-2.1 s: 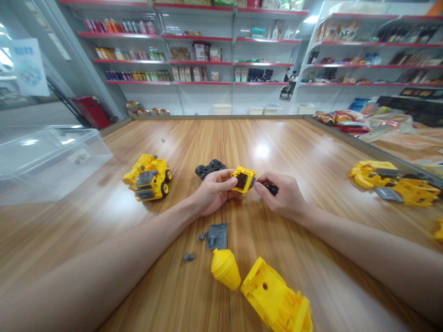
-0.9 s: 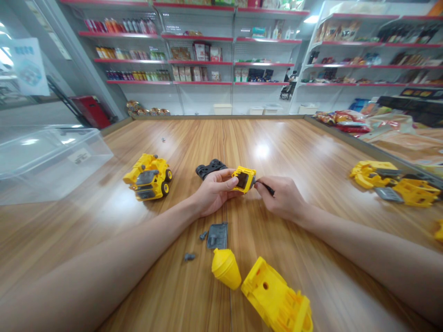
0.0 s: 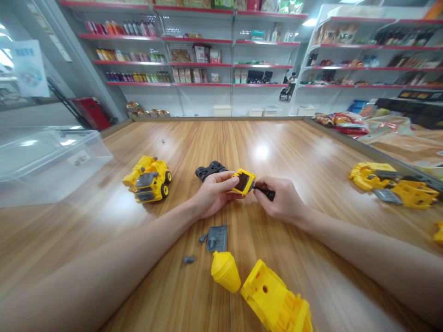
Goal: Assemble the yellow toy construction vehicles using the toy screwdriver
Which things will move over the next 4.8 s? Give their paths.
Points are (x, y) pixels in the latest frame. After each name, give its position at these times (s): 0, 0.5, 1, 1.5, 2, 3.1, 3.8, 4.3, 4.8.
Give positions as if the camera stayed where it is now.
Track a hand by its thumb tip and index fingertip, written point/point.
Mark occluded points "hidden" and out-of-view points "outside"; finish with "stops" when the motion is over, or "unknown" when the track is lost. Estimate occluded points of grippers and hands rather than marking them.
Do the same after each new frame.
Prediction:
black toy screwdriver: (265, 192) (266, 196) (256, 209) (240, 227) (242, 226) (269, 185) (274, 183) (273, 184) (270, 188)
gray cab roof plate: (217, 239) (217, 239) (217, 239) (224, 234) (225, 227) (252, 196) (253, 183) (252, 188) (251, 188)
left hand: (239, 179)/(248, 177) (240, 182)/(245, 174) (235, 174)/(238, 173) (237, 175)/(240, 175) (237, 176)/(240, 175) (246, 186)/(246, 175) (243, 179)/(246, 178) (251, 197)/(242, 183) (249, 197)/(240, 179)
right hand: (256, 191)/(255, 193) (254, 186)/(255, 196) (244, 212)/(239, 210) (239, 231)/(236, 228) (242, 229)/(236, 228) (257, 182)/(257, 194) (255, 183)/(253, 172) (254, 186)/(250, 179) (250, 189)/(250, 178)

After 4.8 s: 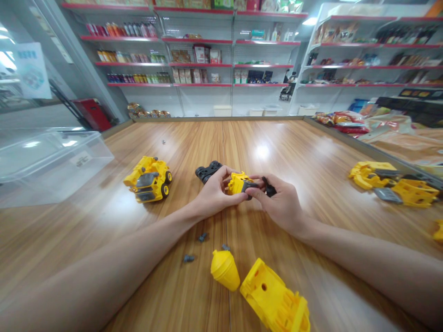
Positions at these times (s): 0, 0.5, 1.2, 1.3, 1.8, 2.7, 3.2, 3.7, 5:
black toy screwdriver: (269, 187) (241, 244) (269, 187) (269, 188) (268, 188) (265, 191) (265, 192) (261, 195) (259, 198)
gray cab roof plate: (249, 187) (236, 183) (236, 191) (236, 191) (235, 190) (236, 191) (237, 193) (238, 196) (239, 199)
gray toy screw: (225, 247) (225, 247) (247, 186) (247, 187) (248, 187) (247, 187) (248, 190) (247, 194) (248, 196)
left hand: (248, 196)/(239, 179) (241, 190)/(231, 172) (247, 198)/(247, 173) (248, 198)/(248, 173) (249, 194)/(250, 185) (245, 191)/(247, 190) (245, 195)/(248, 192) (244, 198)/(247, 192) (246, 201)/(248, 196)
right hand: (249, 189)/(249, 178) (236, 254)/(221, 247) (253, 187)/(248, 185) (253, 188)/(248, 185) (250, 188)/(246, 184) (258, 190)/(257, 194) (254, 191)/(254, 198) (254, 198)/(251, 197) (253, 201)/(252, 200)

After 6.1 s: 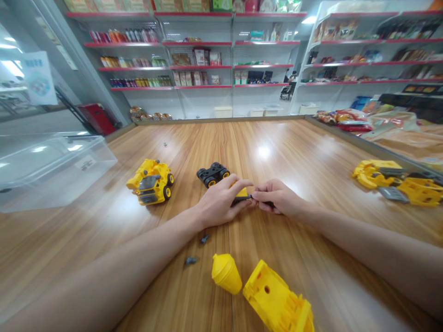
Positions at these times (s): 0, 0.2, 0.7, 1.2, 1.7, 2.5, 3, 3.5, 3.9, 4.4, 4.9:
yellow toy truck cab: (242, 193) (234, 180) (246, 181) (247, 182) (244, 187) (256, 173) (254, 176) (249, 180) (249, 185) (250, 182) (249, 180)
black toy screwdriver: (264, 201) (259, 185) (268, 190) (269, 190) (266, 194) (274, 182) (271, 184) (268, 189) stops
gray cab roof plate: (240, 199) (234, 184) (255, 178) (257, 179) (253, 185) (266, 171) (263, 174) (259, 179) (257, 183) (258, 179) (254, 177)
black wheeled toy chassis: (213, 174) (213, 174) (213, 174) (215, 174) (217, 174) (233, 175) (236, 178) (235, 183) (236, 187) (237, 186) (239, 189)
left hand: (250, 202)/(253, 186) (245, 187)/(246, 174) (239, 178)/(247, 170) (214, 179)/(221, 154) (210, 175)/(213, 162) (233, 185)/(226, 164) (232, 192)/(232, 162) (236, 192)/(237, 165) (236, 192)/(242, 166) (242, 199)/(247, 177) (244, 185)/(246, 181)
right hand: (250, 193)/(255, 205) (258, 183)/(255, 189) (251, 190)/(256, 170) (251, 189)/(253, 169) (249, 197)/(249, 176) (259, 180)/(263, 160) (259, 185)/(259, 161) (252, 191)/(254, 168) (251, 192)/(252, 168) (251, 189)/(256, 169) (253, 189)/(251, 172)

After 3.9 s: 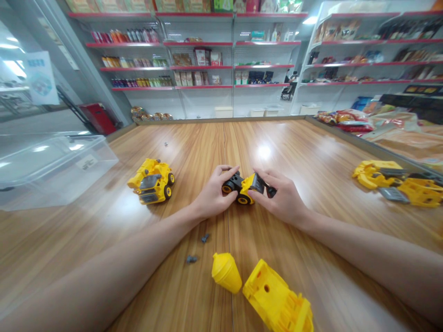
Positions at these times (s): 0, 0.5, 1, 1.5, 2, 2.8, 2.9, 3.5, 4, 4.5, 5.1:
yellow toy truck cab: (249, 185) (251, 182) (250, 180) (249, 184) (250, 181) (237, 173) (233, 169) (235, 160) (238, 172) (238, 167) (235, 161)
black toy screwdriver: (269, 191) (268, 189) (267, 189) (268, 190) (239, 233) (230, 224) (232, 222) (256, 187) (256, 186) (257, 184) (247, 193)
gray cab roof plate: (258, 184) (258, 179) (254, 177) (251, 177) (251, 173) (239, 167) (233, 163) hidden hidden hidden hidden
black wheeled toy chassis: (236, 187) (237, 185) (239, 189) (243, 194) (246, 190) (234, 183) (231, 180) (228, 177) (233, 187) (230, 180) (225, 176)
gray toy screw: (205, 238) (205, 238) (205, 238) (205, 238) (205, 238) (223, 208) (225, 205) (237, 184) (240, 184) (241, 180) hidden
left hand: (236, 192)/(242, 167) (243, 199)/(248, 177) (245, 185)/(246, 181) (236, 191)/(252, 174) (239, 201)/(254, 173) (238, 191)/(238, 164) (236, 185)/(233, 161) (223, 165)/(232, 168) (232, 173)/(246, 184) (226, 169)/(240, 175) (219, 166)/(230, 170)
right hand: (251, 192)/(252, 169) (252, 190)/(256, 169) (253, 189)/(251, 172) (254, 191)/(253, 164) (241, 229)/(220, 231) (229, 230)/(225, 229) (231, 227)/(227, 230) (244, 185)/(238, 185) (244, 183)/(242, 182) (248, 179)/(247, 179) (240, 194)/(233, 180)

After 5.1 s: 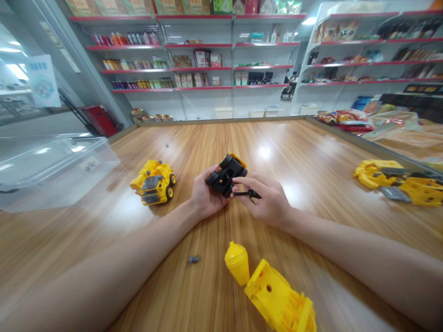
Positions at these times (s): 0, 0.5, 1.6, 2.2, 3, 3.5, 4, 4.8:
black toy screwdriver: (248, 194) (251, 191) (252, 187) (251, 193) (253, 183) (250, 184) (248, 179) (250, 186)
black wheeled toy chassis: (226, 176) (235, 185) (237, 187) (234, 185) (231, 183) (231, 183) (231, 180) (232, 177)
left hand: (220, 167)/(232, 170) (235, 174)/(240, 173) (236, 175)/(243, 178) (232, 174)/(243, 176) (228, 171)/(240, 177) (229, 172)/(240, 176) (229, 169)/(233, 168) (243, 181)/(224, 156)
right hand: (241, 194)/(235, 180) (243, 190)/(240, 188) (246, 186)/(248, 189) (242, 194)/(240, 189) (247, 184)/(243, 180) (245, 184)/(240, 182) (247, 181)/(241, 171) (245, 176)/(245, 180)

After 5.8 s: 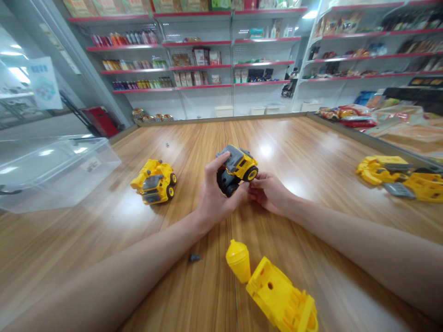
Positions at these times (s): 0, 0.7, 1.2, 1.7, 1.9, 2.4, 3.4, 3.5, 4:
yellow toy truck cab: (240, 163) (227, 158) (226, 158) (233, 160) (223, 157) (238, 163) (221, 162) (222, 162) (228, 164)
black toy screwdriver: (253, 187) (248, 185) (249, 185) (246, 189) (249, 180) (260, 175) (263, 219) (265, 229) (271, 175)
gray cab roof plate: (233, 156) (216, 153) (217, 153) (224, 154) (215, 152) (234, 157) (217, 157) (218, 156) (228, 157)
black wheeled toy chassis: (234, 179) (230, 174) (230, 175) (233, 177) (226, 171) (240, 183) (232, 178) stops
yellow toy truck bed: (280, 296) (280, 296) (280, 296) (280, 296) (280, 296) (280, 296) (280, 296) (282, 298) (250, 202)
left hand: (248, 189)/(226, 156) (241, 179)/(219, 152) (239, 178)/(219, 153) (242, 179)/(222, 152) (233, 172)/(218, 154) (224, 167)/(225, 165) (230, 169)/(230, 167) (232, 170)/(232, 168) (232, 173)/(236, 169)
right hand: (247, 182)/(250, 182) (246, 174)/(244, 190) (248, 171)/(247, 191) (242, 188)/(240, 187) (240, 189)/(245, 184) (254, 164)/(252, 177) (269, 266)/(253, 256) (281, 285)/(256, 271) (249, 184)/(246, 184)

